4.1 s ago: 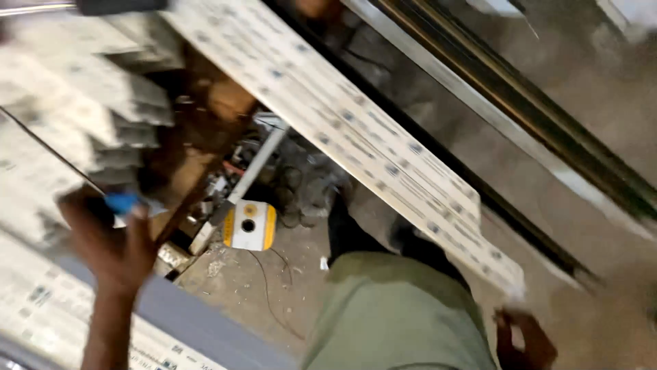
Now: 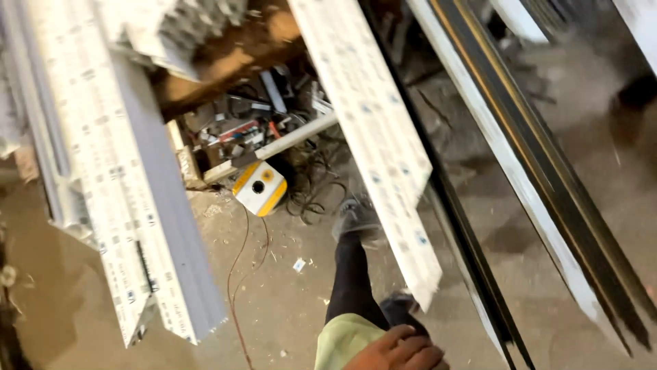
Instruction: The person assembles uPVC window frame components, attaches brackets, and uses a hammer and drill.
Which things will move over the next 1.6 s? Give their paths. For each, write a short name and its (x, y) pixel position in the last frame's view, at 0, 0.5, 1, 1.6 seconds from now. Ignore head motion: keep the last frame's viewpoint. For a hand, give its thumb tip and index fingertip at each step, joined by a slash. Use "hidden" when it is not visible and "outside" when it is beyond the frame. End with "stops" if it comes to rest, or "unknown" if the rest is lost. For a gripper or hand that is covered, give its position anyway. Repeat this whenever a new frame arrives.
blue utility knife: hidden (261, 149) (253, 149) (491, 276)
left hand: (435, 356)/(439, 344) (247, 156)/(242, 153) (242, 153)/(242, 152) (480, 260)/(497, 265)

